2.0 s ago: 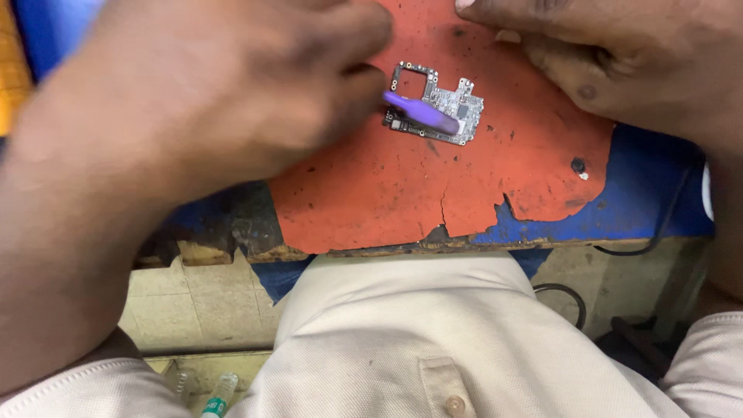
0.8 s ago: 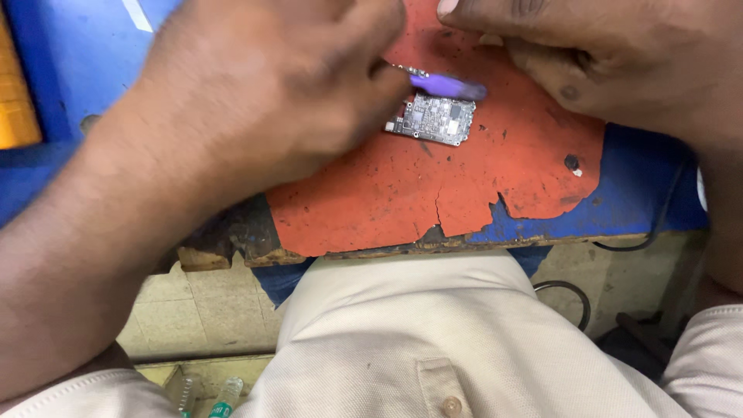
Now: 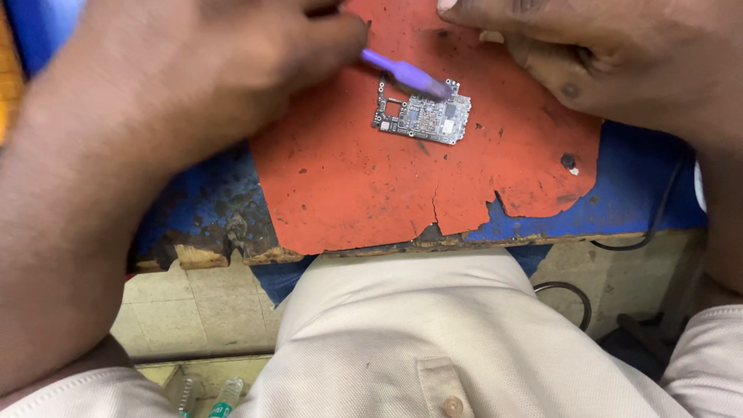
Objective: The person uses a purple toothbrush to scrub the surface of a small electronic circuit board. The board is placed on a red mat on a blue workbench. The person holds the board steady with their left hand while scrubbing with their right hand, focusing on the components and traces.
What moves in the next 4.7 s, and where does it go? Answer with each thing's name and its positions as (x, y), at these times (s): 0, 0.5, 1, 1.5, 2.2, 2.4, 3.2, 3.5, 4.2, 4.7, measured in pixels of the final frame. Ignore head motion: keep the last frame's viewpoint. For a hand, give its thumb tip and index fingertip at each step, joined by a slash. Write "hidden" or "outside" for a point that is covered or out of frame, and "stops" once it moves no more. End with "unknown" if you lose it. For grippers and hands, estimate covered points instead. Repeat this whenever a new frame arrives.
purple toothbrush: (399, 71) (405, 81) (422, 101) (399, 64) (401, 80) (415, 106) (405, 129) (404, 124) (347, 101) (391, 89)
left hand: (314, 63)/(305, 60) (310, 64)/(332, 52) (321, 68)/(319, 64) (312, 50)/(319, 46) (312, 61)/(308, 61) (338, 84)/(331, 77) (313, 119)/(308, 111) (320, 123)/(315, 113) (239, 99)/(267, 77) (379, 106)/(432, 117)
right hand: (524, 16)/(469, 6) (530, 17)/(472, 9) (520, 26)/(474, 14) (528, 21)/(471, 10) (516, 19)/(474, 14) (518, 18)/(472, 15) (517, 23)/(476, 12) (530, 17)/(474, 12) (527, 15)/(480, 7) (510, 129)/(471, 101)

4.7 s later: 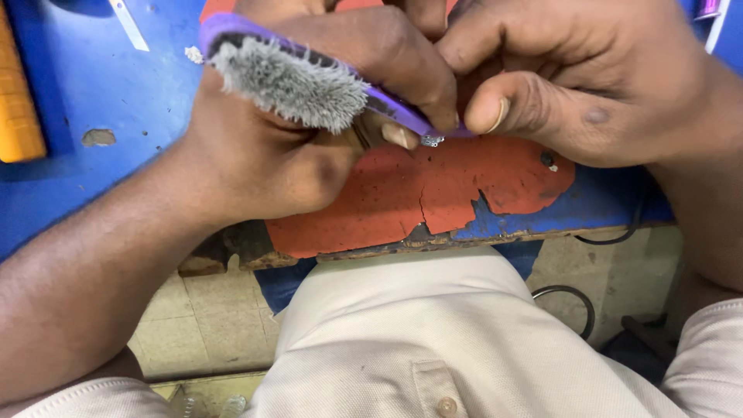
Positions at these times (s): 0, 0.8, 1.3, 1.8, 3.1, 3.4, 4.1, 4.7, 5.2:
purple toothbrush: (366, 95) (461, 36) (446, 83) (452, 70) (447, 85) (448, 89) (426, 90) (433, 100) (450, 95)
small circuit board: (432, 139) (432, 139) (398, 112) stops
left hand: (358, 112)/(405, 120) (355, 150)/(370, 73) (354, 148)/(366, 89) (354, 143)/(366, 82) (360, 153)/(355, 86) (367, 162)/(353, 83) (367, 163)/(351, 86) (369, 164)/(351, 91) (367, 162)/(350, 93)
right hand: (473, 127)/(442, 104) (542, 8)/(517, 16) (545, 32)/(507, 32) (532, 24)/(487, 24) (535, 46)/(496, 39) (560, 67)/(515, 50) (536, 80)/(512, 66) (529, 93)/(512, 75) (526, 82)/(517, 71)

